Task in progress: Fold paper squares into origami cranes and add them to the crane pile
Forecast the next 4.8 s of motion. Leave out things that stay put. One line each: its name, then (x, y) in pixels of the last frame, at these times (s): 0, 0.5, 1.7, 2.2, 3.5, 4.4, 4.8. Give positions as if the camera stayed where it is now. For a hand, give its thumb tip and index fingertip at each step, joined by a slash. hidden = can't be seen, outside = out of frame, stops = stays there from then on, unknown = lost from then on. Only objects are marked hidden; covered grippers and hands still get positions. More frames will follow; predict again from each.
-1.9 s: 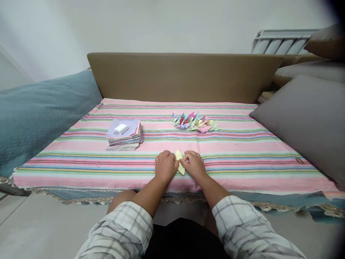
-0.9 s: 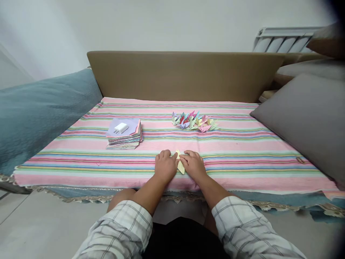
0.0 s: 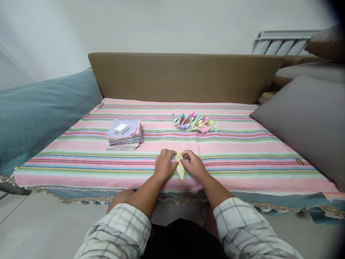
pale yellow origami crane: (180, 165) (179, 160) (176, 152) (176, 160) (177, 161) (177, 156) (176, 156)
left hand: (177, 162)/(177, 154) (182, 161)/(178, 165) (181, 155)/(177, 155) (178, 160)/(175, 160) (176, 171)/(178, 163) (177, 161)/(173, 163) (176, 161)/(173, 161)
right hand: (182, 160)/(181, 155) (183, 157)/(184, 147) (191, 150)/(183, 149) (179, 159)/(181, 155) (182, 164)/(178, 165) (179, 159)/(180, 162) (179, 158)/(180, 162)

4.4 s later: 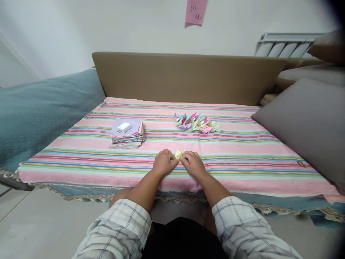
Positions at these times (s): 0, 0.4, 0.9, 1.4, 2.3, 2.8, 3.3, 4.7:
pale yellow origami crane: (178, 155) (178, 155) (178, 155) (178, 156) (178, 156) (178, 155) (177, 150) (178, 143)
left hand: (178, 160)/(175, 162) (177, 160)/(174, 160) (177, 161)/(177, 155) (177, 161)/(177, 155) (177, 161)/(174, 155) (176, 161)/(175, 154) (179, 155)/(175, 154) (181, 146)/(178, 152)
right hand: (181, 158)/(181, 161) (180, 157)/(181, 161) (181, 158)/(181, 161) (181, 158)/(181, 162) (181, 159)/(180, 159) (180, 159)/(180, 154) (178, 154)/(180, 144) (180, 144)/(179, 149)

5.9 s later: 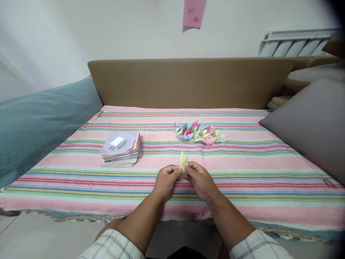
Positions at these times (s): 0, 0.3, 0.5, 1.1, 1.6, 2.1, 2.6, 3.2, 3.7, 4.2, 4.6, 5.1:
pale yellow origami crane: (183, 163) (185, 164) (184, 164) (186, 171) (187, 173) (187, 172) (185, 169) (184, 167) (183, 168) (182, 164) (183, 166) (184, 168)
left hand: (183, 169)/(182, 172) (185, 171)/(186, 173) (185, 170)/(182, 173) (189, 176)/(186, 177) (191, 179)/(186, 180) (191, 177)/(187, 178) (188, 173)/(184, 176) (186, 170)/(181, 173) (186, 171)/(179, 174) (184, 170)/(176, 167) (185, 171)/(179, 168) (180, 168)/(181, 168)

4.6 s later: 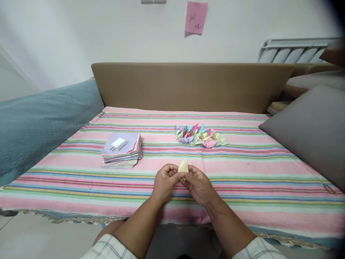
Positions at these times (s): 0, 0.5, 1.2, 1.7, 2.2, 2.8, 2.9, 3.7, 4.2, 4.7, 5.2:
pale yellow origami crane: (183, 168) (184, 170) (185, 169) (185, 167) (181, 169) (176, 169) (176, 169) (183, 176) (183, 179) (184, 182) (183, 176)
left hand: (186, 173)/(179, 170) (181, 170)/(181, 170) (182, 169)/(179, 173) (188, 175)/(185, 170) (186, 173)/(180, 177) (183, 170)/(178, 175) (181, 169)/(178, 175) (186, 178)/(186, 182) (186, 182)/(185, 186) (190, 190)/(184, 190) (189, 182)/(185, 181)
right hand: (184, 172)/(183, 167) (184, 174)/(184, 170) (184, 171)/(187, 169) (187, 170)/(187, 169) (186, 171)/(185, 169) (181, 177)/(182, 176) (181, 177)/(183, 178) (189, 176)/(188, 172) (188, 178)/(186, 171) (191, 183)/(189, 180) (189, 177)/(188, 180)

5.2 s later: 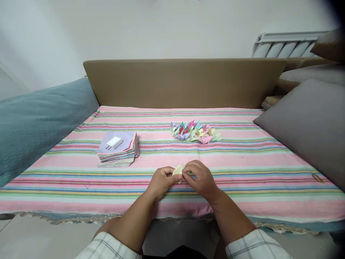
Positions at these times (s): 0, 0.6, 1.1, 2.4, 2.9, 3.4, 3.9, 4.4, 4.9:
pale yellow origami crane: (178, 172) (175, 170) (173, 168) (183, 164) (185, 171) (180, 166) (180, 168) stops
left hand: (184, 178)/(180, 177) (181, 171)/(175, 176) (179, 169)/(176, 172) (184, 173)/(179, 173) (183, 175)/(178, 179) (180, 169)/(178, 166) (186, 178)/(175, 173) (178, 168)/(178, 173) (178, 166)/(177, 173)
right hand: (184, 172)/(183, 176) (184, 174)/(179, 172) (181, 174)/(182, 170) (182, 167)/(182, 168) (184, 167)/(185, 169) (190, 162)/(181, 162) (183, 167)/(184, 173) (183, 167)/(184, 168) (182, 166)/(180, 169)

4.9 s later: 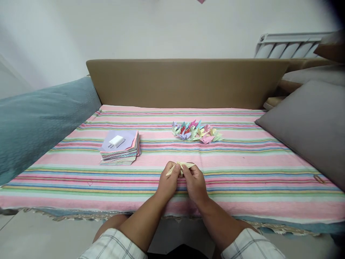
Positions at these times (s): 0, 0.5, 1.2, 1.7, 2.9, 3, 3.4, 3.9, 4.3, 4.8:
pale yellow origami crane: (181, 168) (181, 168) (180, 168) (179, 167) (179, 157) (179, 158) (183, 154) (212, 140) (230, 131) hidden
left hand: (180, 164)/(179, 172) (179, 164)/(180, 173) (176, 161)/(178, 168) (174, 160)/(179, 165) (171, 159)/(174, 164) (173, 161)/(176, 165) (167, 159)/(172, 164) (162, 157)/(167, 162) (160, 157)/(163, 161) (161, 158)/(163, 163)
right hand: (183, 165)/(182, 168) (184, 164)/(184, 173) (185, 161)/(185, 170) (185, 161)/(186, 169) (184, 162)/(186, 158) (184, 161)/(184, 160) (189, 158)/(188, 158) unknown

